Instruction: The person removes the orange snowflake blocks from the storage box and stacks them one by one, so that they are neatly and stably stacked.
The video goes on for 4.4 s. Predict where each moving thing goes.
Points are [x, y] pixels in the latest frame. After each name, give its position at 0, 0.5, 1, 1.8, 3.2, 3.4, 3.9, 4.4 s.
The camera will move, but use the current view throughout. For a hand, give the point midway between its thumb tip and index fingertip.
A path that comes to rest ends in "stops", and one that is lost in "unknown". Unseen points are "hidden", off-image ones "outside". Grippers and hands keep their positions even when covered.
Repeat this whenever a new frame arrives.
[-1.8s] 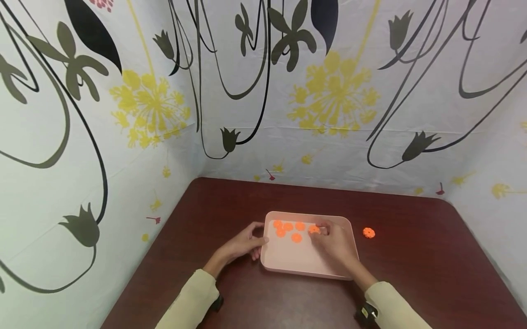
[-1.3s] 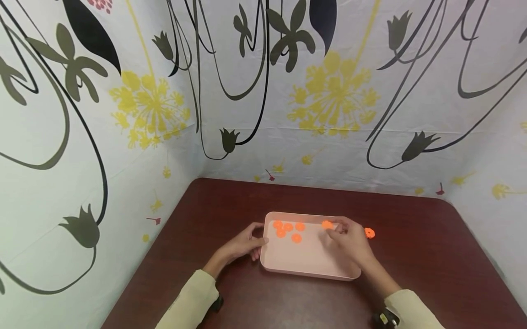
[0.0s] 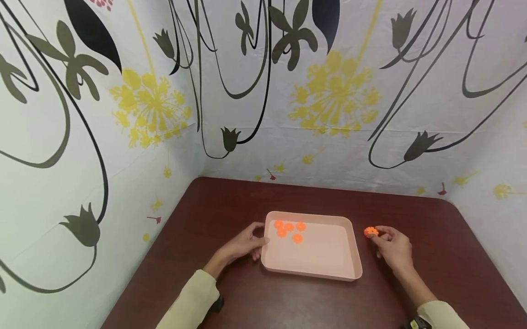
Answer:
right hand: [377, 231] [375, 231] [376, 231] [348, 220] [303, 238] stops

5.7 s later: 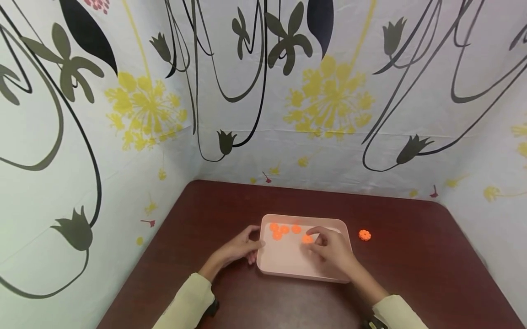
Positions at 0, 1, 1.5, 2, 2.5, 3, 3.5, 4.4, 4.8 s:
orange snowflake block: [308, 239] [356, 233] [366, 233] stops
right hand: [311, 242] [359, 235] [371, 232] [370, 234] unknown

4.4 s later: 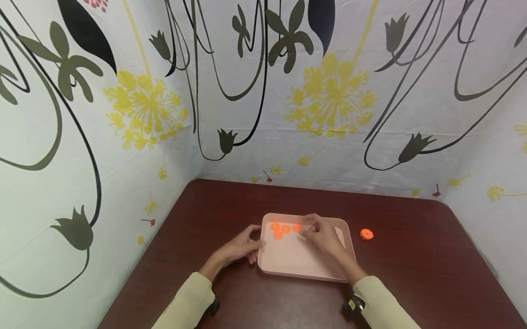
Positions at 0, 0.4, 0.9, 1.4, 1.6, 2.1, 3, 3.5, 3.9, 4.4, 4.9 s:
orange snowflake block: [297, 228] [298, 228] [298, 231] [298, 231] [297, 230] [298, 231] [302, 227] [320, 223] [344, 222] [362, 227] [369, 232]
right hand: [306, 226] [302, 229] [302, 230] [302, 230] [302, 230] [302, 231] [307, 228] [324, 225] [347, 224] [366, 228] [373, 232]

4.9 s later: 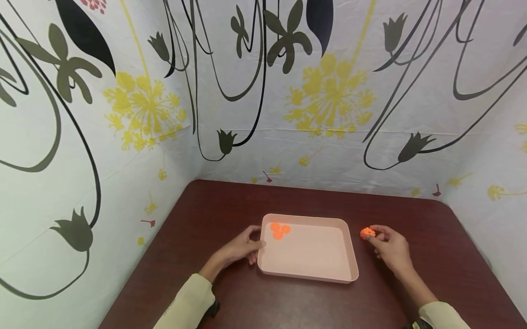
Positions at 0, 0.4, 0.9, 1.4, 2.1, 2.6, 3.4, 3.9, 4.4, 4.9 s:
right hand: [373, 231] [373, 233] [372, 232] [370, 228] [342, 224] [319, 227] [295, 231] [291, 230] stops

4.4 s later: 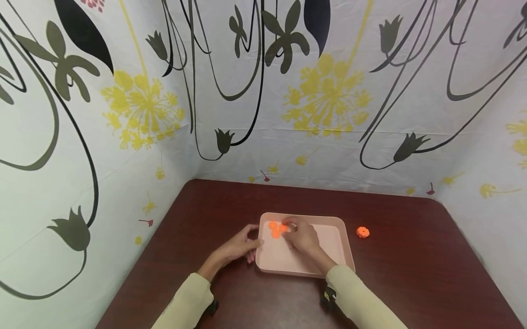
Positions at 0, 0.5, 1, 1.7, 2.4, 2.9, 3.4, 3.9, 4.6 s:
orange snowflake block: [283, 228] [283, 228] [284, 229] [284, 229] [299, 229] [322, 227] [349, 227] [363, 228] [364, 230]
right hand: [288, 228] [287, 228] [287, 228] [289, 229] [304, 230] [326, 228] [353, 228] [367, 229] [369, 231]

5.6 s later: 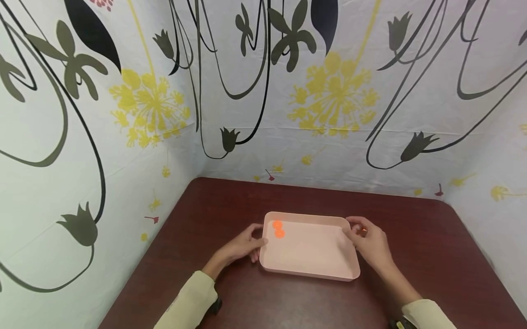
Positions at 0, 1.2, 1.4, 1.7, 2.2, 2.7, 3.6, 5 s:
orange snowflake block: [280, 233] [280, 233] [280, 233] [280, 233] [280, 233] [280, 233] [280, 233] [315, 225]
right hand: [350, 225] [288, 237] [285, 238] [286, 238] [286, 237] [285, 234] [285, 234] [321, 228]

